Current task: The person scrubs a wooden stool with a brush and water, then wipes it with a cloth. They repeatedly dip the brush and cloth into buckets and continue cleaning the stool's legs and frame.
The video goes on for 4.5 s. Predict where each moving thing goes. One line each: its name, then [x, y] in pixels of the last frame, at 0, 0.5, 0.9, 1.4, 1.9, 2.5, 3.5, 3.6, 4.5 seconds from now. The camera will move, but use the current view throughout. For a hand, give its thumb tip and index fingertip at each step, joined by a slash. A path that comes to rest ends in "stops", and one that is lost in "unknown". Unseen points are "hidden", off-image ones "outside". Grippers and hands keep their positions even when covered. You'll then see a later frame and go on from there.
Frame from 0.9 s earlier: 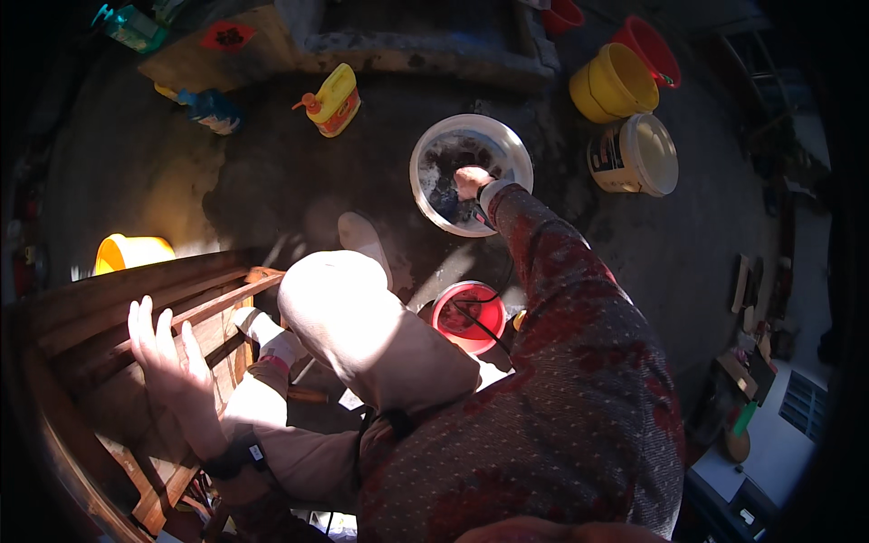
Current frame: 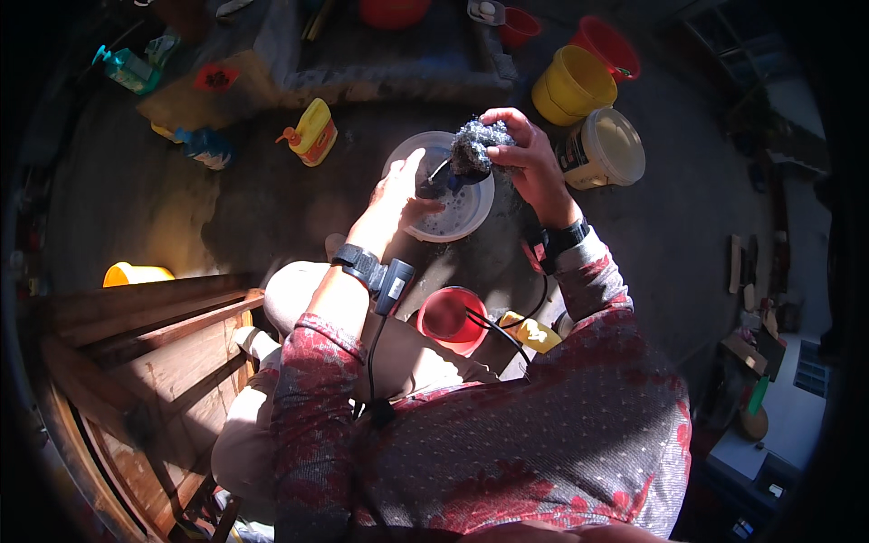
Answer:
blue cloth bunched with steel wool scourer: [475, 149] [461, 184] [454, 184] [430, 182] [432, 180] [427, 181] [326, 152] [240, 175] [133, 448]
left hand: [432, 204]/[421, 156] [432, 181]/[440, 170] [423, 167]/[434, 163] [406, 162]/[427, 166] [417, 177]/[432, 176] [402, 178]/[425, 179] [278, 134]/[298, 135] [199, 162]/[218, 165] [108, 460]/[96, 447]
right hand: [493, 152]/[485, 119] [479, 211]/[475, 163] [453, 212]/[453, 181] [425, 182]/[429, 163] [428, 175]/[431, 173] [417, 191]/[425, 172] [472, 222]/[474, 210] [478, 235]/[479, 225] [279, 299]/[244, 242]

